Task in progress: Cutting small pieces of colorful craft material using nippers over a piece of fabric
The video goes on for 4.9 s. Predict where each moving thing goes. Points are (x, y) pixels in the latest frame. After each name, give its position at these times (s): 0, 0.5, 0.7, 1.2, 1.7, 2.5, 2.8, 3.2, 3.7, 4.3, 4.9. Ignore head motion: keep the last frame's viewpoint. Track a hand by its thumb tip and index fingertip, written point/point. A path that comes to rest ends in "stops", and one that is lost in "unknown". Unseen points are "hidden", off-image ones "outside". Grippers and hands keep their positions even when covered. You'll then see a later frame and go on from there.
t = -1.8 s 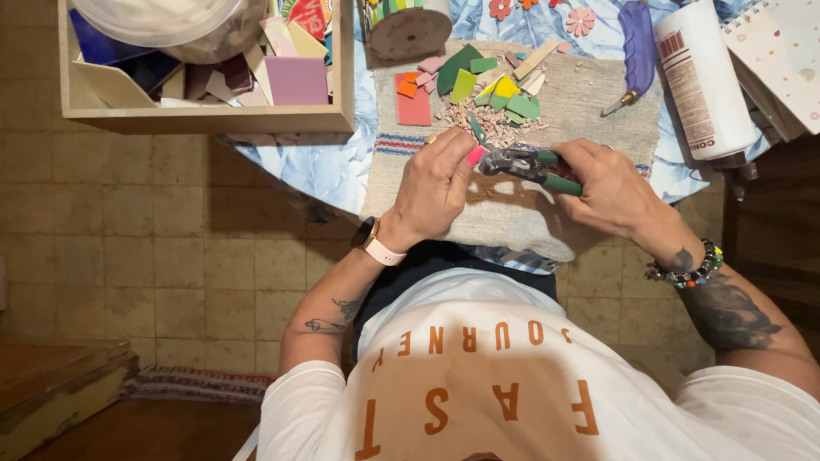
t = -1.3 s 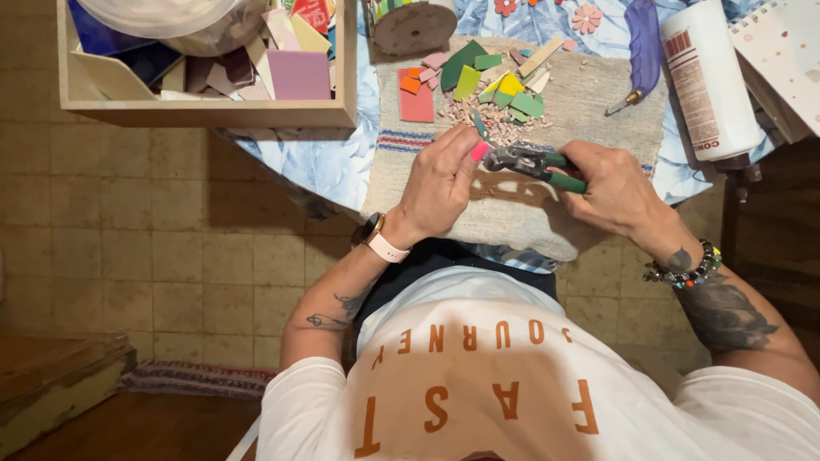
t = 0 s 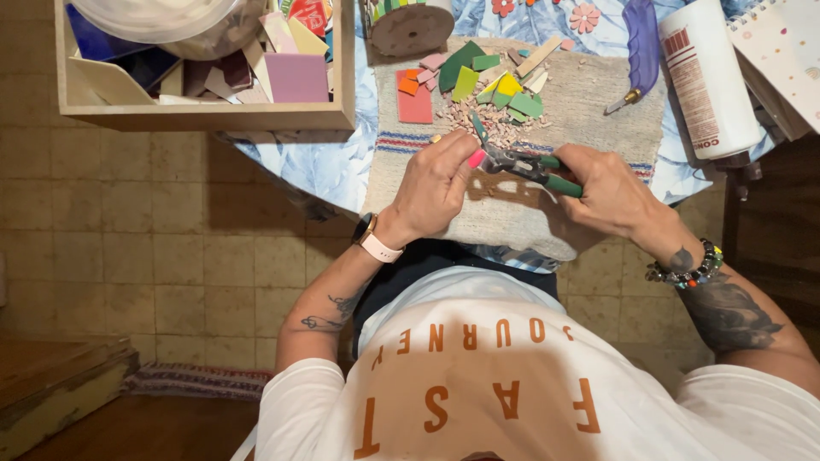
green-handled tile nippers: (525, 166) (524, 168) (526, 165) (534, 154) (527, 170) (524, 168) (524, 170) (528, 166) (559, 154) (586, 154) (573, 153)
small pink tile piece: hidden hidden hidden hidden (486, 159) (487, 156) (489, 160) (493, 165) (498, 171) stops
left hand: (475, 154)/(475, 167) (474, 155)/(477, 171) (475, 154)/(478, 166) (468, 149)/(471, 166) (482, 159)/(478, 172) (481, 157)/(478, 170) (482, 156)/(477, 167) (482, 153)/(481, 169) (490, 164)/(489, 185) (493, 163)/(494, 188) (485, 171)/(486, 192)
right hand: (555, 191)/(557, 171) (554, 187)/(559, 175) (553, 188)/(558, 172) (538, 181)/(540, 160) (552, 193)/(549, 160) (550, 192)/(550, 162) (549, 191)/(548, 161) (555, 188)/(555, 169) (487, 181)/(509, 160) (497, 184)/(522, 159) (491, 193)/(513, 167)

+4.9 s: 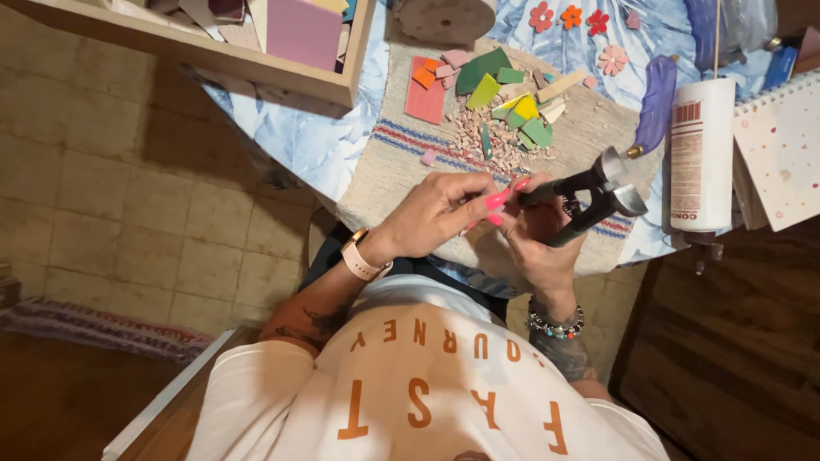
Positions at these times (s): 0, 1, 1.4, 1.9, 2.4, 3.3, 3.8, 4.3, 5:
green-handled tile nippers: (584, 197) (530, 195) (530, 193) (530, 194) (530, 194) (534, 193) (534, 198) stops
small pink tile piece: (505, 199) (491, 181) (490, 180) (493, 178) (493, 178) hidden hidden hidden hidden
left hand: (500, 198)/(493, 218) (488, 181)/(482, 186) (484, 176)/(477, 188) (486, 178)/(479, 186) (486, 180)/(485, 183) (489, 177)/(484, 183) (493, 177)/(473, 185) (494, 182)/(469, 185) (494, 177)/(488, 180)
right hand: (490, 215)/(519, 194) (558, 223)/(552, 184) (561, 218)/(553, 194) (562, 219)/(555, 195) (562, 222)/(557, 195) (564, 213)/(568, 209) (567, 227)/(559, 186) (563, 227)/(554, 201) (560, 226)/(553, 199)

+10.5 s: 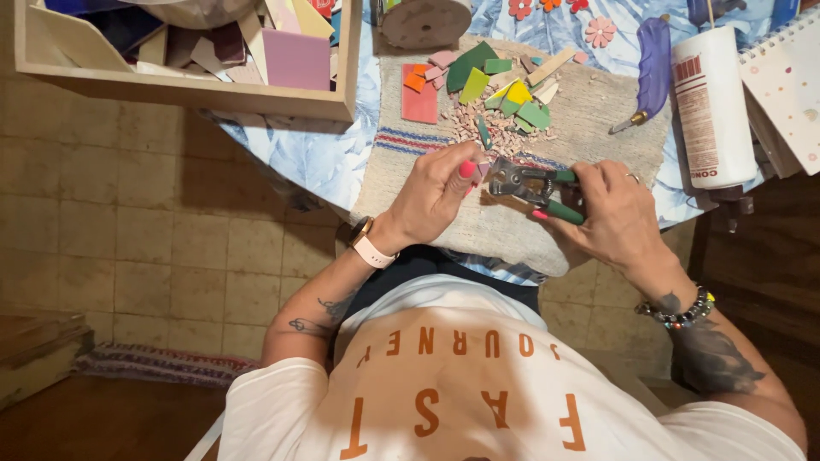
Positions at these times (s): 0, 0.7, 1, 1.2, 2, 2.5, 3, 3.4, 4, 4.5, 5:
small pink tile piece: (483, 168) hidden hidden hidden hidden hidden hidden outside (607, 1) (605, 0) outside
left hand: (470, 164)/(478, 183) (508, 185)/(509, 183) (530, 197)/(530, 196) (535, 199)/(535, 202) (488, 182)/(490, 146) (483, 174)/(488, 141) (483, 170)/(491, 144) (485, 165)/(490, 140) stops
right hand: (541, 212)/(573, 168) (525, 226)/(554, 161) (537, 213)/(559, 167) (533, 211)/(537, 187) outside outside (615, 3)/outside (627, 5)/outside (611, 5)/(625, 7) (609, 5)/(623, 11) outside

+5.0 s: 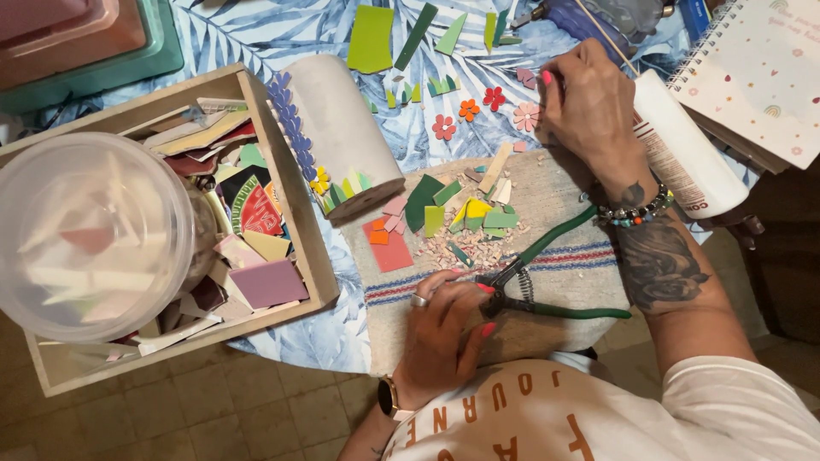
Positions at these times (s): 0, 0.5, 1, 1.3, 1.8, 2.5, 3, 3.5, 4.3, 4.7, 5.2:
green-handled tile nippers: (523, 286) (523, 286) (523, 286) (523, 286) (523, 286) (523, 286) (523, 286) (529, 278) (645, 260) (618, 256) (599, 271)
left hand: (485, 322)/(485, 296) (486, 320)/(486, 296) (486, 320)/(488, 294) (485, 319)/(488, 294) (485, 319)/(487, 294) (485, 327)/(484, 295) (436, 327)/(422, 303) (415, 341)/(396, 324) (440, 312)/(433, 308) (443, 313)/(434, 307) (449, 318)/(445, 311)
right hand: (548, 74)/(551, 70) (545, 77)/(546, 69) (551, 79)/(550, 75) (547, 82)/(549, 80) (547, 83)/(548, 80) (556, 81)/(554, 77) (559, 275)/(552, 263) (543, 317)/(562, 299) (711, 293)/(695, 276) (669, 284)/(663, 273) (636, 299)/(633, 293)

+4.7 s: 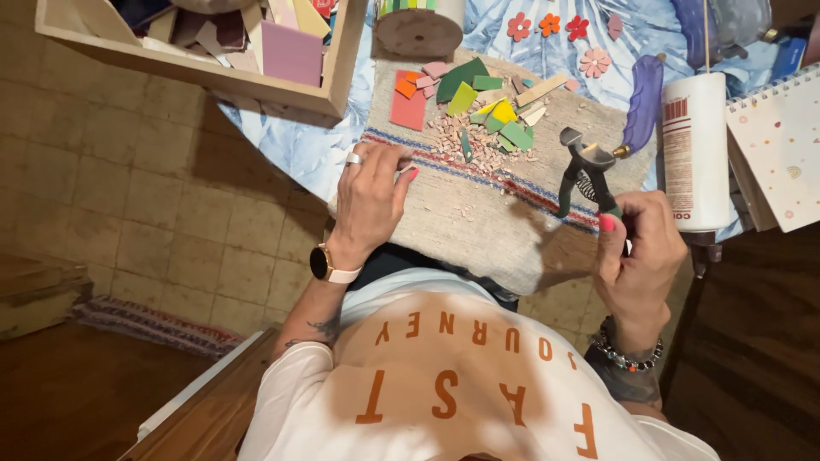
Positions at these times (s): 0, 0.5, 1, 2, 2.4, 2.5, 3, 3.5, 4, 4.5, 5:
green-handled tile nippers: (588, 179) (564, 188) (575, 175) (568, 180) (568, 168) (557, 173) (517, 184) (516, 184) (520, 187) stops
small pink tile piece: (406, 164) (419, 159) (420, 154) (430, 163) (447, 172) (448, 173) (467, 175) stops
left hand: (412, 169)/(408, 154) (416, 165)/(416, 157) (417, 172)/(424, 135) (428, 168)/(433, 139) (445, 181)/(443, 160) (447, 181)/(445, 160) (458, 184)/(461, 169) (453, 179)/(460, 168) (467, 178)/(456, 188) (466, 176)/(459, 188) (463, 173)/(451, 193)
right hand: (615, 214)/(614, 216) (581, 217)/(579, 224) (599, 207)/(594, 217) (543, 204)/(546, 185) (548, 200)/(552, 189) (558, 203)/(558, 181) (560, 211)/(553, 174) (564, 208)/(558, 184) (563, 206)/(565, 191) stops

